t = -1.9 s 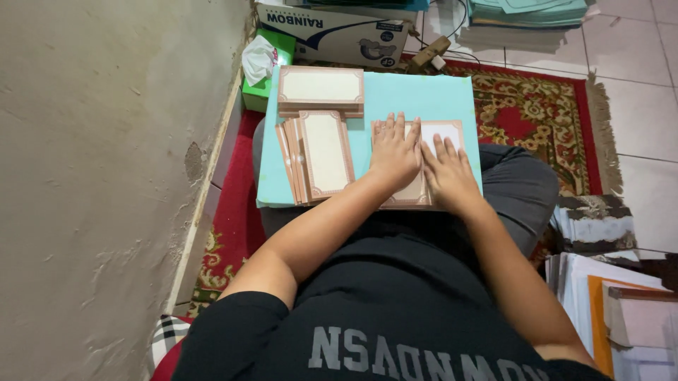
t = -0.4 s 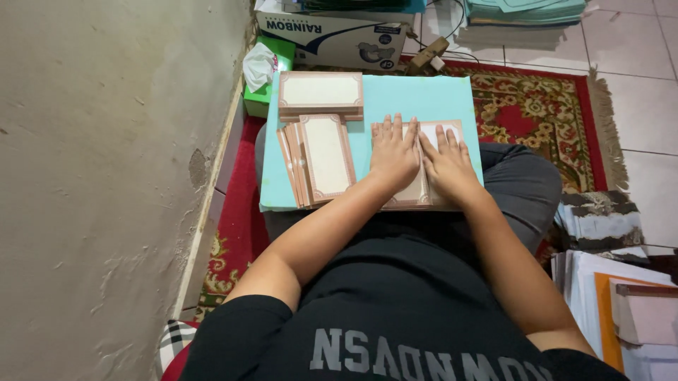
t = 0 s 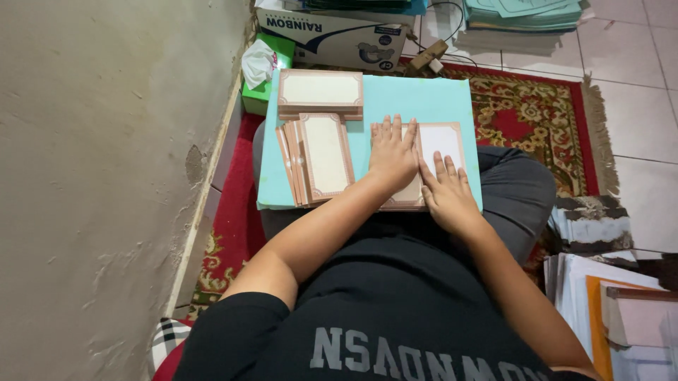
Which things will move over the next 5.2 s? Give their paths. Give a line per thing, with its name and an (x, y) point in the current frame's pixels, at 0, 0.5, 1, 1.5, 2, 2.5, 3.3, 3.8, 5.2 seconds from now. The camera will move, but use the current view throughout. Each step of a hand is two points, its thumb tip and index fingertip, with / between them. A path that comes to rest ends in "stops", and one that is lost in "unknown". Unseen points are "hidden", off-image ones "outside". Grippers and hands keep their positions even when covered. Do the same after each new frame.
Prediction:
brown-bordered cream invitation card: (402, 164) (400, 165) (401, 164) (401, 167) (402, 164) (403, 164) (321, 152) stops
brown-bordered cream invitation card: (439, 150) (439, 150) (439, 150) (439, 150) (439, 150) (439, 150) (439, 150) (439, 150) (414, 165)
left hand: (414, 146)/(414, 123) (415, 147)/(414, 123) (414, 150)/(416, 125) (424, 152)/(424, 128) (420, 210)/(434, 176) (408, 213)/(430, 194) (361, 191)/(364, 168) (433, 185)/(436, 156) (435, 210)/(425, 163)
right hand: (423, 187)/(420, 161) (423, 176)/(420, 151) (427, 170)/(416, 138) (427, 194)/(429, 163) (450, 168)/(459, 138) (447, 161)/(443, 142) (443, 161)/(438, 147) (445, 166)/(447, 160) (464, 168)/(468, 163)

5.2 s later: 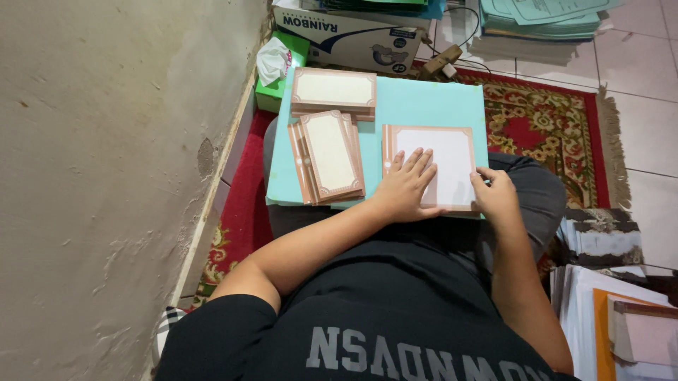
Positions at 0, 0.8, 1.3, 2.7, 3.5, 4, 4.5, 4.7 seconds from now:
left hand: (443, 215)/(435, 168) (452, 190)/(435, 170) (457, 165)/(435, 171) (446, 171)/(438, 157) (433, 193)/(430, 162) (434, 207)/(434, 164) (418, 184)/(429, 154) (442, 175)/(440, 139)
right hand: (474, 175)/(478, 169) (475, 172)/(473, 161) (479, 167)/(464, 165) (481, 184)/(483, 163) (486, 166)/(461, 156) (485, 169)/(450, 160) (404, 213)/(418, 182) (396, 214)/(405, 182)

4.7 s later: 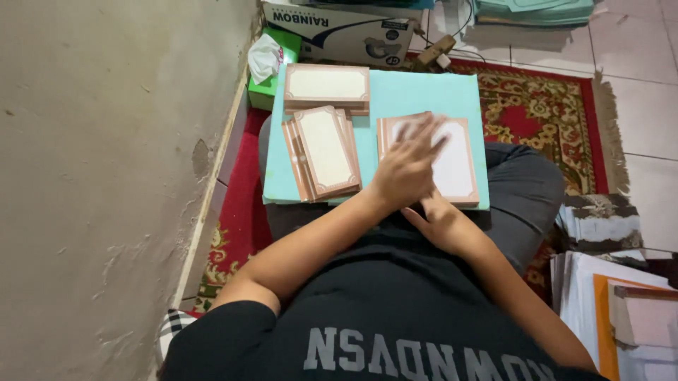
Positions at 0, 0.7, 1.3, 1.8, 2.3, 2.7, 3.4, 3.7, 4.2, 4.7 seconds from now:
left hand: (439, 168)/(435, 132) (428, 151)/(429, 127) (423, 151)/(423, 125) (420, 149)/(415, 123) (422, 150)/(416, 123) (421, 150)/(416, 124) (420, 152)/(415, 124) (421, 151)/(417, 125) (423, 151)/(425, 125) (420, 154)/(422, 130)
right hand: (393, 208)/(402, 176) (416, 213)/(413, 196) (433, 174)/(426, 142) (430, 160)/(424, 131) (434, 180)/(426, 147) (433, 178)/(426, 145) (431, 176)/(425, 144) (431, 170)/(426, 139) (432, 197)/(424, 166) (432, 169)/(424, 138)

